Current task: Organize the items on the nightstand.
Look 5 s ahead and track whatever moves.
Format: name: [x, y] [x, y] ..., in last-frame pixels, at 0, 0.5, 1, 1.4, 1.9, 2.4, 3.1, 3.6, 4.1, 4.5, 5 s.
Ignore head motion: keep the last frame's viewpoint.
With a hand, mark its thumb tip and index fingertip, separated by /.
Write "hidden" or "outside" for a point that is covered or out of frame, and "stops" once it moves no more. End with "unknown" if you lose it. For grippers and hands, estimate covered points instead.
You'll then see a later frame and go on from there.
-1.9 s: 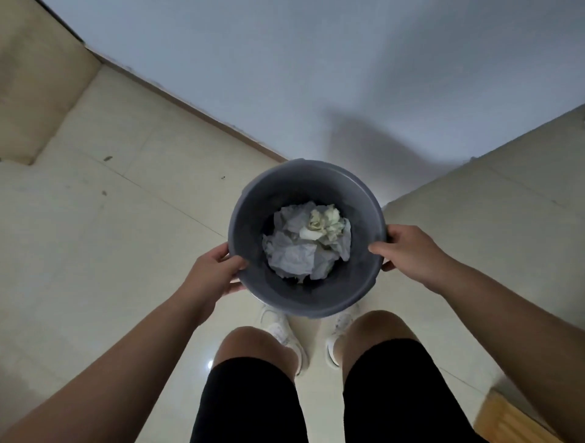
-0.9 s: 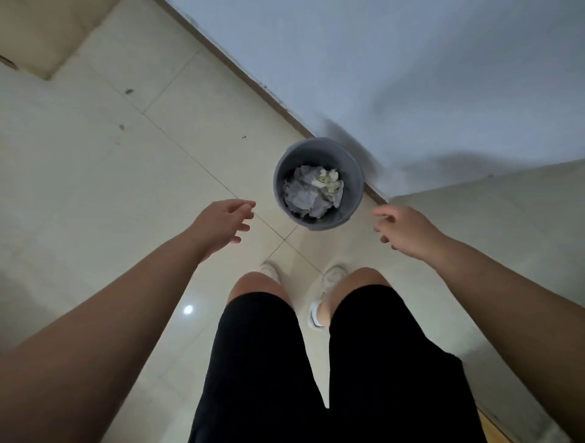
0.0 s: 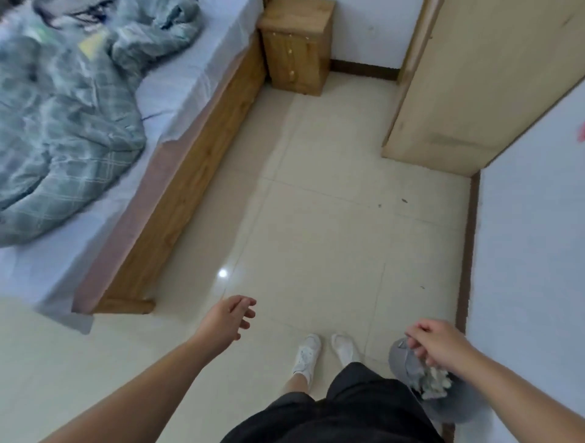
left hand: [243, 302]/[254, 307] outside outside outside outside outside outside outside outside outside outside
right hand: [412, 334]/[411, 345] [272, 319]/[279, 326] [144, 372]/[150, 378] [71, 334]/[78, 338] outside outside outside outside outside outside outside

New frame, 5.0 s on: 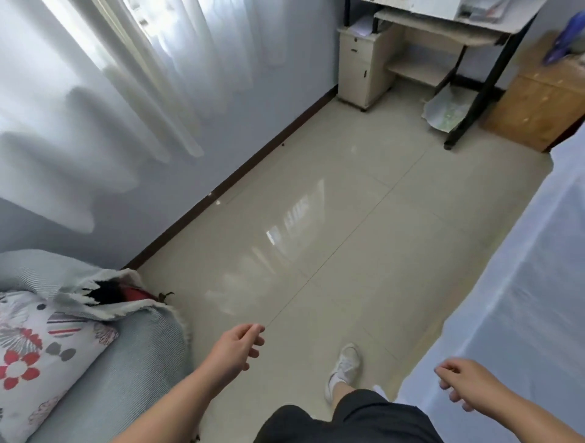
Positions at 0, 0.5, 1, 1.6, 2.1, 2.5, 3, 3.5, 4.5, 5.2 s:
gray-brown glasses case: hidden [579, 45] [579, 45] [579, 45] [579, 45] [579, 45] [579, 45] [579, 45] [577, 46] outside
left hand: [256, 328]/[264, 333] [293, 213]/[294, 219] [409, 106]/[412, 109] [454, 86]/[454, 91] [551, 15]/[551, 21] outside/[580, 3] outside outside [580, 51]/[565, 47] outside
right hand: [446, 378]/[444, 389] [458, 204]/[452, 211] [513, 230]/[504, 234] outside outside outside outside outside [582, 56]/outside outside

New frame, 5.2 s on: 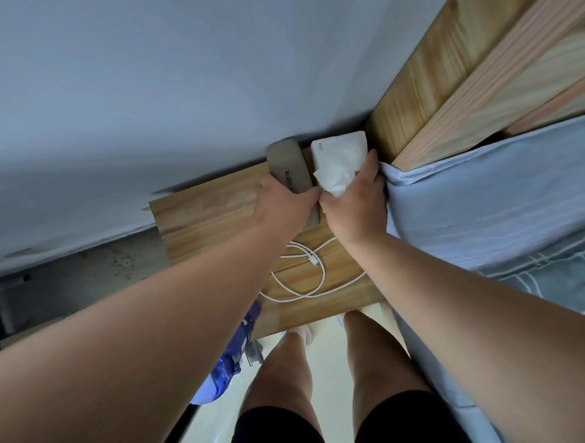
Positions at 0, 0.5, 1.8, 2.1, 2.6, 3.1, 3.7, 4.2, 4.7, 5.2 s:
gray-brown glasses case: [292, 178] [302, 179] [306, 184] stops
blue water bottle: [227, 361] [227, 361] [195, 331] [182, 243] [249, 162] [246, 166] stops
white charging cable: [302, 270] [302, 270] [288, 278] [296, 278] [300, 281] [283, 286] [263, 287] [271, 294] [309, 291] outside
left hand: [323, 188]/[282, 183] [303, 186]/[287, 179] [243, 333]/[212, 311] [240, 235]/[219, 218] [284, 183]/[261, 165] [261, 258]/[274, 234] [206, 267]/[209, 259] [189, 282]/[191, 299] [279, 388]/[288, 401] [129, 398]/[120, 390]
right hand: [321, 192]/[374, 154] [333, 197]/[361, 152] [309, 301]/[310, 279] [320, 283]/[316, 268] [310, 300]/[307, 276] [297, 309]/[295, 277] [307, 303]/[316, 262] [253, 313]/[249, 311] [288, 329]/[319, 323] outside

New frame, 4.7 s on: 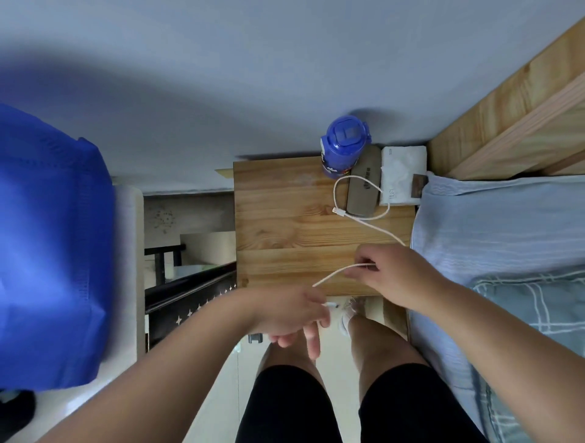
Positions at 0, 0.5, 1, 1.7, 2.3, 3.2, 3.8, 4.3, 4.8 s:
white charging cable: [366, 247] [323, 291] [402, 334] [387, 394] [333, 394] outside [373, 414] [381, 379] [354, 299]
left hand: [329, 308]/[330, 321] [288, 235]/[300, 219] [388, 351]/outside [425, 442]/outside [497, 357]/outside [351, 179]/[240, 347] [343, 190]/[316, 403] [370, 250]/[368, 414] [307, 226]/[344, 283]
right hand: [341, 272]/[364, 275] [321, 310]/[321, 338] [388, 324]/[468, 346] [380, 384]/[438, 392] [386, 350]/[420, 366] unknown

